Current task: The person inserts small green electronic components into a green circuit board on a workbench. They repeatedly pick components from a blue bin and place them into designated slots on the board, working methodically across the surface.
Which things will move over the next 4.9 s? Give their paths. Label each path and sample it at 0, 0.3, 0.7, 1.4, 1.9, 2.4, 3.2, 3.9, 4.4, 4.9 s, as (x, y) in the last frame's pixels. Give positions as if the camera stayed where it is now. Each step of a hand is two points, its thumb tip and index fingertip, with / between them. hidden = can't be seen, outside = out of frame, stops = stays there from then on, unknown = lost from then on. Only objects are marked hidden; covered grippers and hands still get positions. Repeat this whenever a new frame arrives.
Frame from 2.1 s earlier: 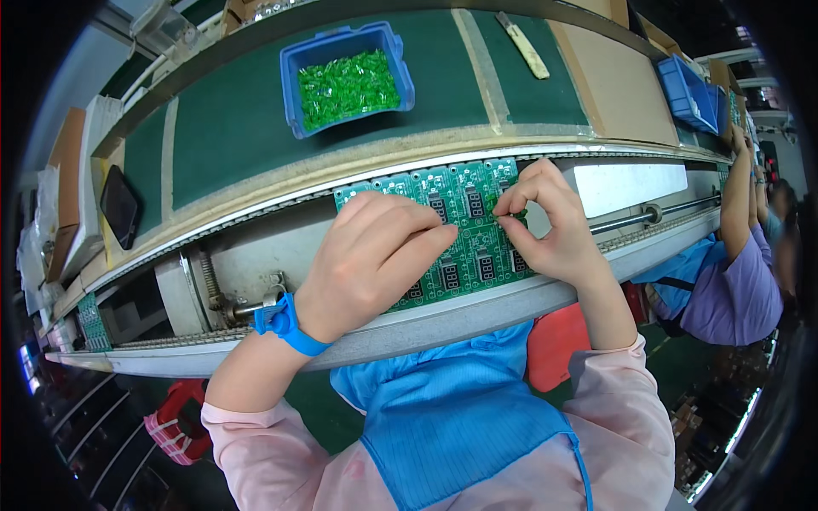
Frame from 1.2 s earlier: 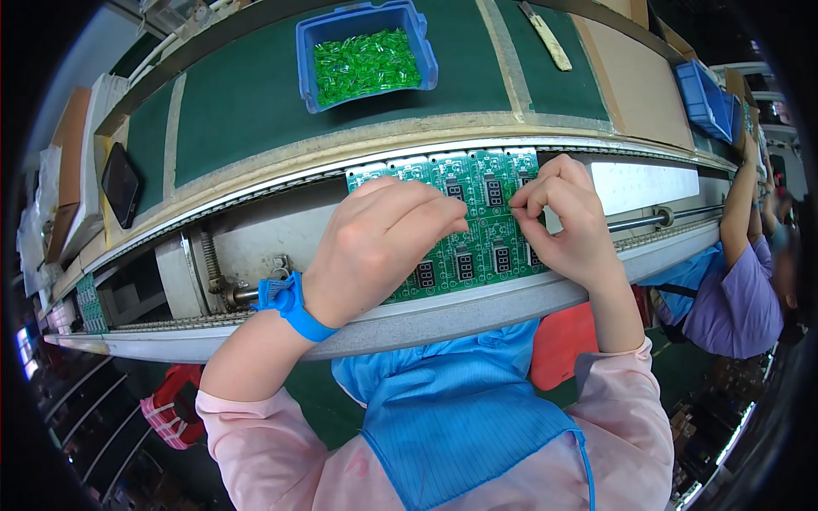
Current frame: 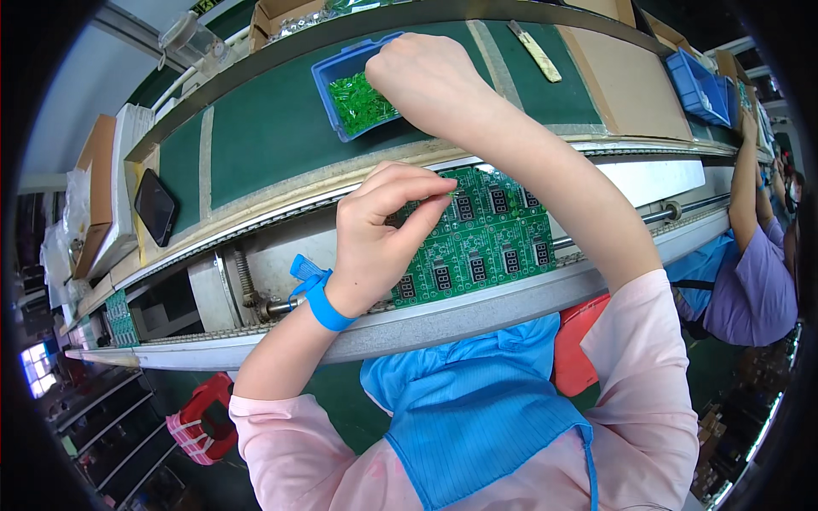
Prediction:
bunch of small green LEDs: hidden (437, 47) (527, 74) (533, 81) (524, 78) (520, 78) (523, 81) hidden hidden hidden
left hand: (440, 204)/(451, 185) (444, 209)/(449, 193) (437, 204)/(445, 192) (439, 209)/(450, 193) (445, 210)/(462, 201) (449, 208)/(464, 202) (456, 218)/(476, 198) (452, 219)/(466, 201) (448, 216)/(464, 196) (444, 218)/(466, 197)
right hand: (400, 84)/(397, 82) (436, 50)/(430, 54) (526, 58)/(509, 61) (514, 55)/(511, 62) (505, 59)/(502, 62) (501, 59)/(496, 62) (510, 56)/(491, 53) (505, 62)/(489, 61) stops

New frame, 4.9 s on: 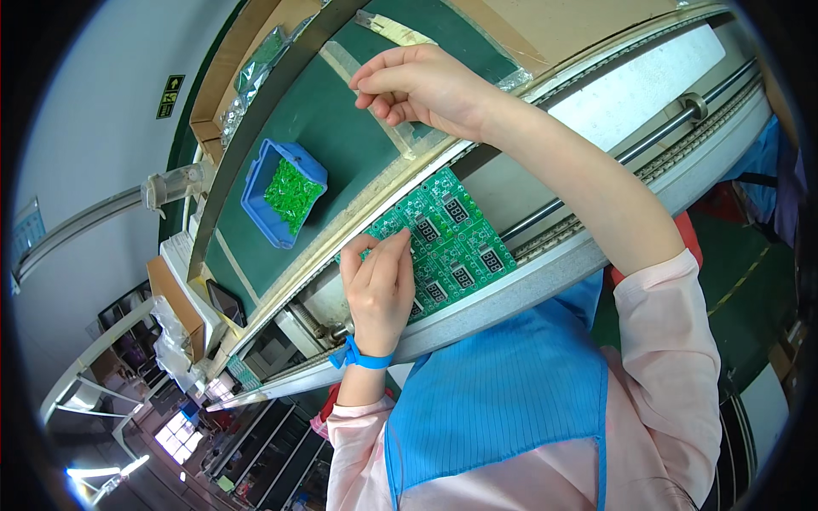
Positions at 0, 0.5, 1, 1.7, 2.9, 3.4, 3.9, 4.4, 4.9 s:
bunch of small green LEDs: hidden hidden hidden hidden (363, 125) (429, 223) (433, 234) hidden hidden
left hand: (402, 248)/(406, 231) (400, 250)/(408, 230) (403, 249)/(408, 227) (407, 247)/(408, 220) (292, 196)/(285, 182) (308, 199)/(302, 189) (304, 229)/(292, 214) (380, 277)/(367, 266) (382, 288)/(368, 277)

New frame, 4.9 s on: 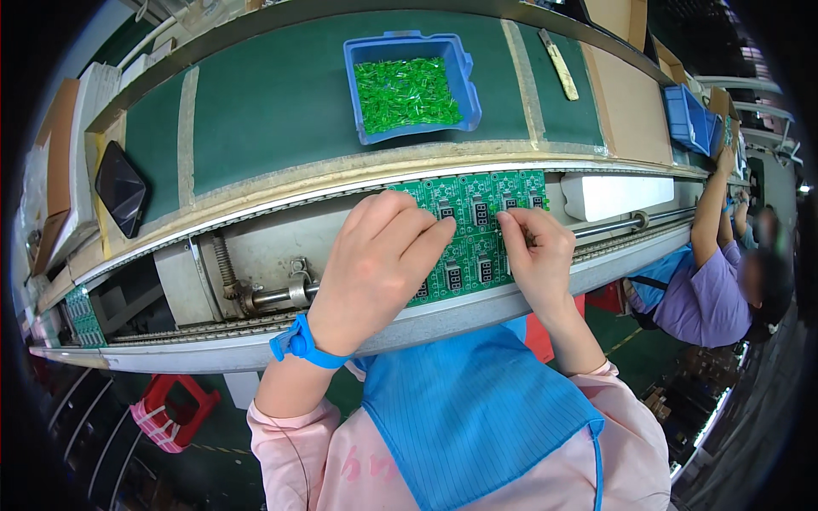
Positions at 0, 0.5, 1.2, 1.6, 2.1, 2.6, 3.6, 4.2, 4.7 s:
bunch of small green LEDs: hidden hidden hidden (558, 250) (571, 249) (581, 247) hidden hidden hidden
left hand: (433, 247)/(446, 225) (438, 260)/(454, 230) (438, 255)/(453, 229) (430, 237)/(438, 219) (435, 237)/(442, 223) (419, 232)/(435, 219) (416, 224)/(421, 204) (419, 222)/(426, 205) (421, 222)/(427, 203)
right hand: (504, 216)/(505, 216) (504, 216)/(505, 217) (507, 219)/(509, 213) (545, 246)/(533, 224) (552, 243)/(541, 233) (565, 232)/(560, 219) (565, 232)/(565, 221) stops

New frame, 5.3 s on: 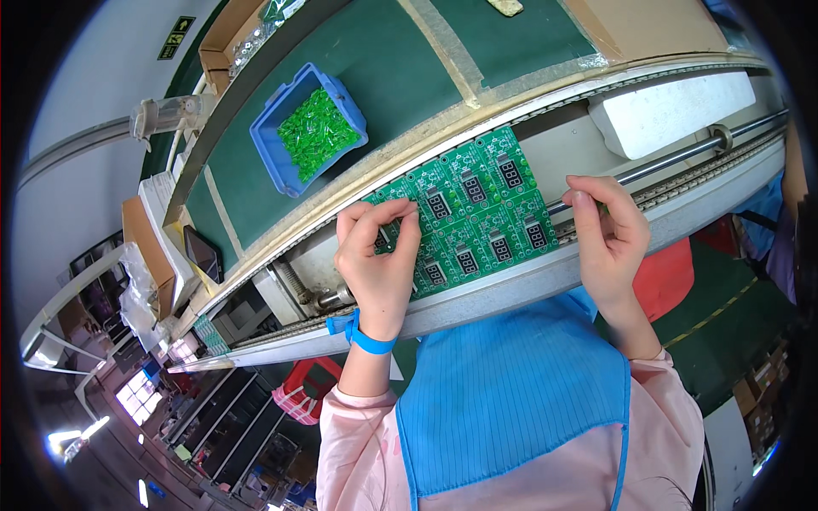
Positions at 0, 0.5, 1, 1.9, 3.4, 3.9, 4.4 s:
bunch of small green LEDs: hidden hidden hidden (507, 219) hidden hidden (551, 194)
left hand: (410, 219)/(403, 204) (411, 220)/(409, 204) (400, 214)/(392, 193) (321, 125)/(318, 117) (311, 124)/(308, 119) (309, 123)/(306, 114) (374, 230)/(371, 221)
right hand: (576, 193)/(567, 181) (577, 193)/(569, 179) (578, 195)/(577, 179) (508, 222)/(503, 205) (492, 198)/(499, 195) (481, 200)/(494, 199) (526, 198)/(514, 163)

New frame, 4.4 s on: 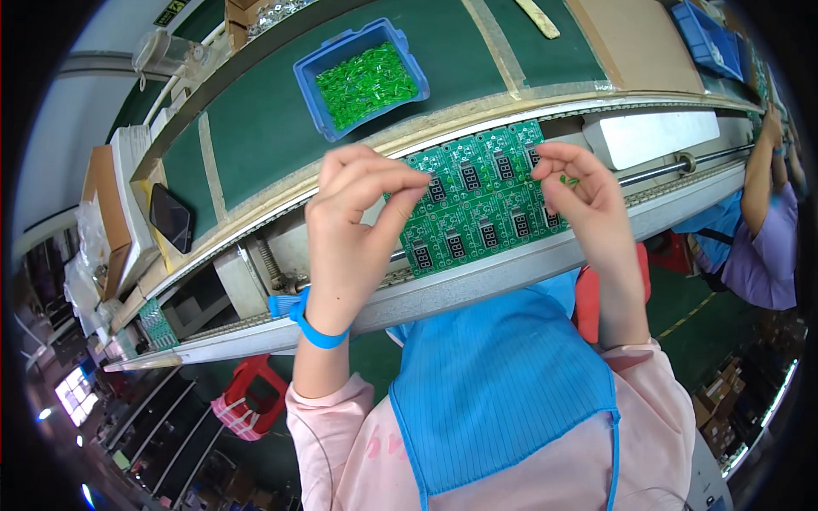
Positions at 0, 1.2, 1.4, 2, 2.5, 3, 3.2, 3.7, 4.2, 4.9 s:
bunch of small green LEDs: (569, 180) (597, 159) (597, 159) (597, 159) (598, 159) hidden hidden hidden hidden hidden
left hand: (412, 188)/(416, 176) (425, 209)/(428, 193) (427, 209)/(431, 193) (427, 206)/(435, 195) (432, 203)/(443, 194) (438, 201)/(447, 191) (438, 203)/(444, 192) (435, 202)/(442, 190) (433, 206)/(434, 200) (348, 89)/(343, 75)
right hand: (547, 182)/(538, 152) (583, 150)/(572, 136) (583, 150)/(573, 136) (583, 150)/(573, 137) (582, 149)/(573, 138) (584, 148)/(573, 139) (581, 148)/(571, 139) (579, 151)/(570, 140) (580, 151)/(571, 141) (543, 186)/(530, 176)

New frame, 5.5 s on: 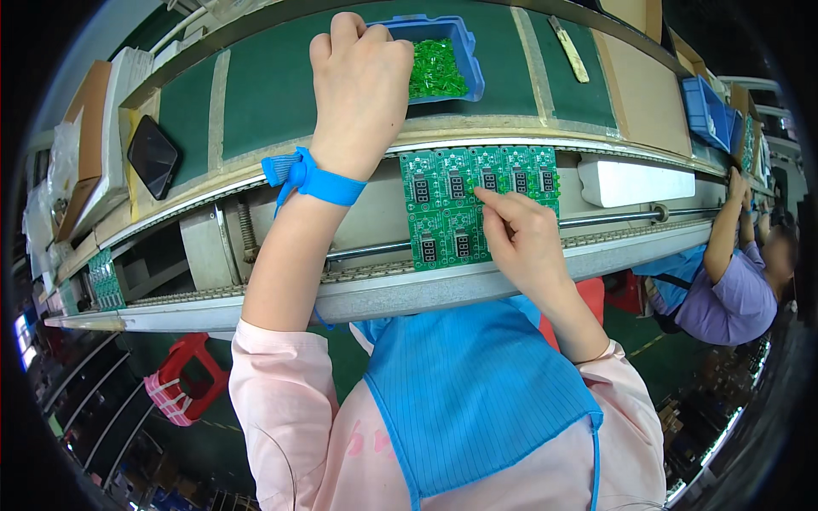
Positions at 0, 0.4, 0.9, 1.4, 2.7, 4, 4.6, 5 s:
bunch of small green LEDs: hidden hidden hidden (499, 198) (479, 204) hidden hidden hidden
left hand: (396, 64)/(394, 58) (408, 55)/(407, 49) (426, 159)/(431, 145) (418, 180)/(425, 166) (421, 195)/(431, 174) (414, 186)/(427, 175) (409, 192)/(415, 175) (397, 195)/(403, 179)
right hand: (489, 212)/(478, 192) (502, 201)/(487, 188) (508, 204)/(493, 185) (503, 206)/(500, 192) (486, 207)/(487, 201) (486, 215)/(488, 201) (581, 197)/(575, 182) (573, 190)/(565, 183)

